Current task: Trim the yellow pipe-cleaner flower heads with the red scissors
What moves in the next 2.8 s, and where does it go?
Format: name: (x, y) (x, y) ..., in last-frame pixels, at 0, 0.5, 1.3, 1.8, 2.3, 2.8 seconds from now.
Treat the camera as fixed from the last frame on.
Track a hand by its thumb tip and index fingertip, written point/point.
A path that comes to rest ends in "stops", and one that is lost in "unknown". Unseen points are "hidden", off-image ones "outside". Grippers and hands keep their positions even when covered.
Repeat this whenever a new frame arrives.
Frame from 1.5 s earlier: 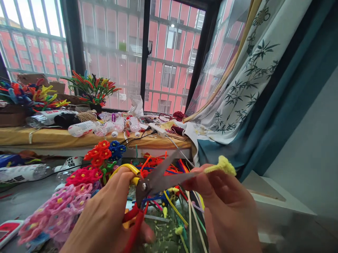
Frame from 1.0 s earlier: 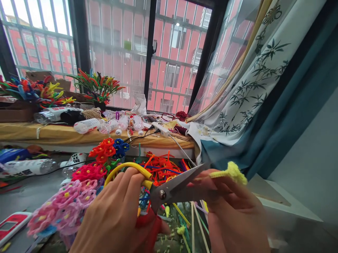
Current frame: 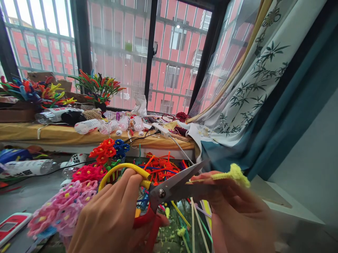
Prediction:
yellow pipe-cleaner flower on a stick: (231, 175) (228, 173) (220, 168) (220, 168) stops
left hand: (158, 207)/(144, 190) (156, 206)/(144, 192) (145, 201)/(144, 193) (142, 202)/(143, 190) (142, 205)/(141, 193) (150, 214)/(142, 193)
right hand: (205, 185)/(212, 181) (205, 183)/(206, 180) (201, 182)/(202, 178) (202, 182)/(202, 179) (199, 181)/(199, 181) (198, 180)/(199, 184)

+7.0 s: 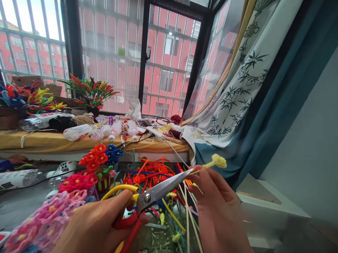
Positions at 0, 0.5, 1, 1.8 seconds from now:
red and yellow handled scissors: (146, 199) (134, 190) (117, 185) (123, 189)
yellow pipe-cleaner flower on a stick: (214, 162) (187, 168) (173, 176) (177, 190)
left hand: (142, 212)/(126, 220) (130, 191)/(149, 210) (144, 188)/(136, 214) (145, 192)/(142, 217)
right hand: (200, 168)/(200, 172) (172, 174)/(173, 178) (154, 185)/(154, 190) (154, 192)/(156, 200)

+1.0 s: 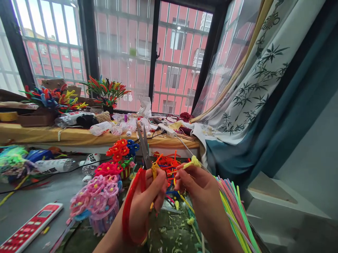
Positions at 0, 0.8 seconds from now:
yellow pipe-cleaner flower on a stick: (193, 163) (198, 174)
right hand: (178, 169)/(177, 174) (179, 174)/(179, 181)

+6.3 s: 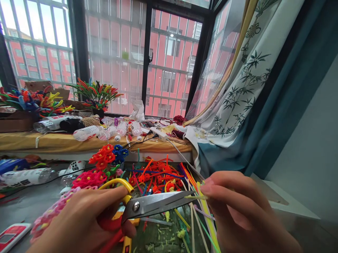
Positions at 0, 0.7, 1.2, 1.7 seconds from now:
yellow pipe-cleaner flower on a stick: (202, 187) (212, 195) (194, 201) (180, 178)
right hand: (205, 196)/(196, 196) (189, 184)/(191, 195) (169, 198)/(172, 206) (157, 195)/(156, 204)

